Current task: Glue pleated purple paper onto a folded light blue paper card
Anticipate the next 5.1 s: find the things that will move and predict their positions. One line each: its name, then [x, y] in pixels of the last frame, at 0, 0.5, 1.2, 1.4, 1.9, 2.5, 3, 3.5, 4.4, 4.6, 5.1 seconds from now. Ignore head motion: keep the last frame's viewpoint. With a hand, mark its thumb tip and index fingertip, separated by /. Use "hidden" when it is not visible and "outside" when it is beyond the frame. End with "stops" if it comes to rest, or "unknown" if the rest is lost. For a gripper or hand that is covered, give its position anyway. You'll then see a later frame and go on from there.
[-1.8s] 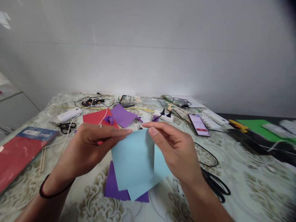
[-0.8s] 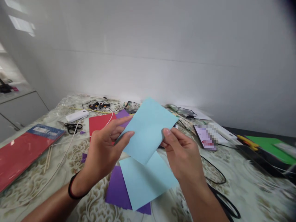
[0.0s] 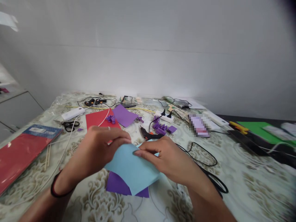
light blue paper sheet: [129, 163] [117, 135] [139, 159] [140, 158] [141, 171] [113, 174] [119, 180] stops
light blue paper sheet: [143, 184] [143, 184] [143, 184] [143, 184] [143, 184] [145, 164] [159, 162] [134, 173] [131, 164] [133, 165] [142, 137]
left hand: [127, 137]/[131, 144] [104, 108]/[102, 111] [139, 145]/[138, 154] [136, 139]/[131, 149] [127, 150]/[122, 151] [104, 165]/[102, 156] [101, 155]/[101, 153] [121, 153]/[125, 153] [113, 148]/[120, 151] [125, 149]/[132, 148] [138, 130]/[139, 133]
right hand: [134, 151]/[138, 164] [148, 137]/[139, 127] [146, 139]/[147, 151] [147, 138]/[148, 147] [144, 137]/[150, 151] [155, 180]/[147, 177] [178, 168]/[171, 161] [155, 166]/[149, 169] [152, 159]/[143, 159] [146, 155]/[139, 142] [151, 130]/[148, 125]

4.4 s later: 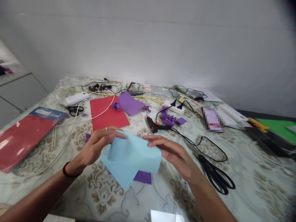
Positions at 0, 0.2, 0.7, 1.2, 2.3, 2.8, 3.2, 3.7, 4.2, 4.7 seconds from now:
light blue paper sheet: [136, 153] [141, 155] [159, 123] [154, 132] [160, 139] [163, 137] [184, 116] [183, 118] [189, 116] [185, 124]
left hand: [117, 135]/[125, 139] [132, 137]/[139, 137] [151, 116]/[150, 120] [149, 118]/[141, 130] [150, 122]/[121, 134] [151, 121]/[139, 133] [154, 123]/[160, 98] [150, 119]/[152, 97] [151, 118]/[153, 95] [147, 118]/[151, 88]
right hand: [161, 150]/[149, 148] [155, 145]/[147, 131] [168, 117]/[161, 112] [167, 120]/[163, 122] [172, 119]/[167, 131] [173, 115]/[169, 123] [203, 103]/[194, 111] [205, 104]/[189, 117] [209, 102]/[190, 122] [205, 106]/[183, 122]

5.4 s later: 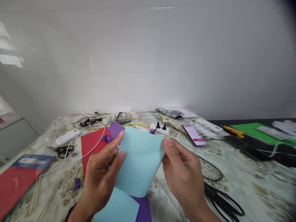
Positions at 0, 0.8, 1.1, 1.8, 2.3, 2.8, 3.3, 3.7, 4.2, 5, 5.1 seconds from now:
light blue paper sheet: [139, 160] [135, 155] [132, 153] [129, 151] [136, 139] [138, 139] [127, 159] [122, 181] [113, 153] [131, 181] [131, 185]
left hand: [124, 153]/[123, 135] [121, 148]/[120, 132] [119, 147]/[116, 129] [116, 143]/[114, 127] [121, 145]/[113, 125] [118, 144]/[118, 159] [122, 149]/[116, 129] [118, 157]/[119, 162] [101, 133]/[99, 135] [126, 159]/[129, 162] [128, 162]/[131, 166]
right hand: [164, 140]/[161, 156] [151, 140]/[157, 159] [151, 139]/[149, 155] [137, 147]/[137, 161] [143, 142]/[143, 156] [145, 142]/[148, 157] [133, 156]/[150, 172] [132, 169]/[148, 192] [136, 149]/[136, 161] [131, 160]/[130, 161] [132, 163]/[131, 167]

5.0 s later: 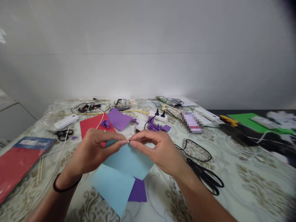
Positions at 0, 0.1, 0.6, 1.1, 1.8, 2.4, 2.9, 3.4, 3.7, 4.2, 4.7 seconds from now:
light blue paper sheet: [114, 187] [114, 187] [114, 187] [114, 187] [111, 188] [116, 196] [123, 196] hidden hidden hidden hidden
light blue paper sheet: [129, 159] [129, 163] [95, 150] [107, 178] [138, 175] [138, 179] [131, 183] [137, 164] [140, 132] [124, 146] [127, 131]
left hand: [125, 140]/[127, 143] [127, 143]/[130, 146] [84, 133]/[85, 131] [102, 155]/[108, 158] [105, 175]/[108, 156] [108, 178]/[112, 169] [119, 177]/[120, 172] [122, 151]/[122, 140] [135, 141]/[131, 121] [122, 135]/[116, 109] [107, 119]/[103, 108]
right hand: [130, 141]/[129, 142] [130, 144]/[129, 147] [134, 152]/[127, 151] [126, 198]/[117, 186] [150, 176]/[155, 186] [149, 175]/[149, 181] [146, 183]/[144, 180] [144, 164]/[142, 166] [143, 137]/[140, 135] [131, 143]/[134, 152] [143, 126]/[137, 126]

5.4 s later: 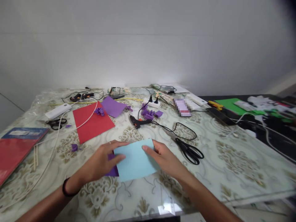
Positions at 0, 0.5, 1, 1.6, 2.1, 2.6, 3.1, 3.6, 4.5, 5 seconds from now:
light blue paper sheet: [136, 160] [143, 169] [139, 164] [140, 164] [139, 164] [140, 165] [138, 164] [136, 163] [135, 159] [135, 160]
folded purple paper: [112, 168] [99, 150] [94, 150] stops
black hot glue gun: [138, 122] [138, 122] [138, 122] [138, 122] [146, 110] [170, 128] [182, 158] [174, 171] [137, 179] [137, 179]
left hand: [125, 158]/[129, 144] [102, 161]/[108, 145] [131, 179]/[136, 164] [130, 178]/[135, 165] [133, 181]/[136, 166] [130, 178]/[134, 167] unknown
right hand: [143, 147]/[144, 153] [149, 157]/[153, 163] [150, 149]/[148, 149] [152, 130]/[145, 122] [148, 119]/[146, 114] [164, 133]/[164, 134] [171, 162]/[180, 165] [166, 175]/[171, 177] [134, 182]/[139, 185] [138, 182]/[139, 184]

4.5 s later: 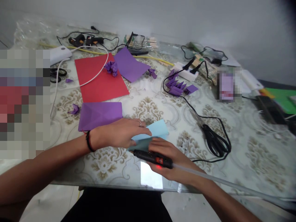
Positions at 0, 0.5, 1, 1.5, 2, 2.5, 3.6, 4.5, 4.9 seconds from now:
black hot glue gun: [153, 158] [152, 158] [155, 159] [162, 160] [173, 162] [180, 164] [188, 164] [199, 165] [199, 163]
right hand: [147, 159]/[153, 164] [150, 159]/[153, 162] [154, 160]/[160, 162] [161, 163]/[166, 165] [170, 164]/[166, 164] [175, 163]/[184, 167] [181, 164]/[194, 169] [192, 167]/[195, 169] [189, 165]/[192, 167]

